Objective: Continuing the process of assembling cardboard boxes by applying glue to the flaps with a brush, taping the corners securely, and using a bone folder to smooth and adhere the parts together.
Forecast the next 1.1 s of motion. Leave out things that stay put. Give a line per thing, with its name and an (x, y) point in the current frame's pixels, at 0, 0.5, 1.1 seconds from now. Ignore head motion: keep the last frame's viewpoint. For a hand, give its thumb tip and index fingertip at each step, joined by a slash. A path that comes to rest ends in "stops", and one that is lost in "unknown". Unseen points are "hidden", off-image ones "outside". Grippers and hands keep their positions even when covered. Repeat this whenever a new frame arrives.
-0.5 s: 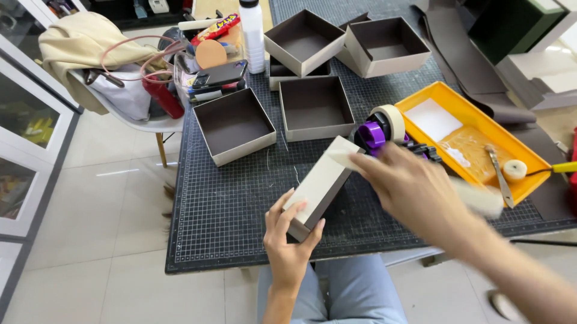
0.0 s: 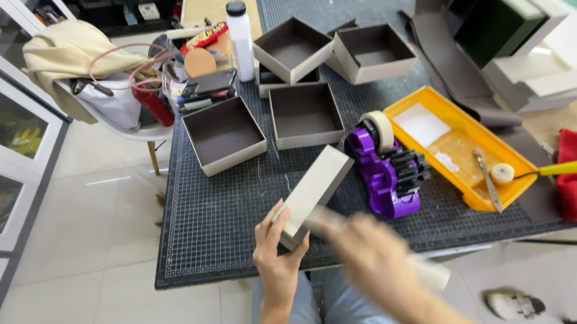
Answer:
white bone folder: (379, 248) (403, 215) (395, 232)
right hand: (348, 239)/(319, 224) (376, 211)/(337, 184) (360, 220)/(344, 199)

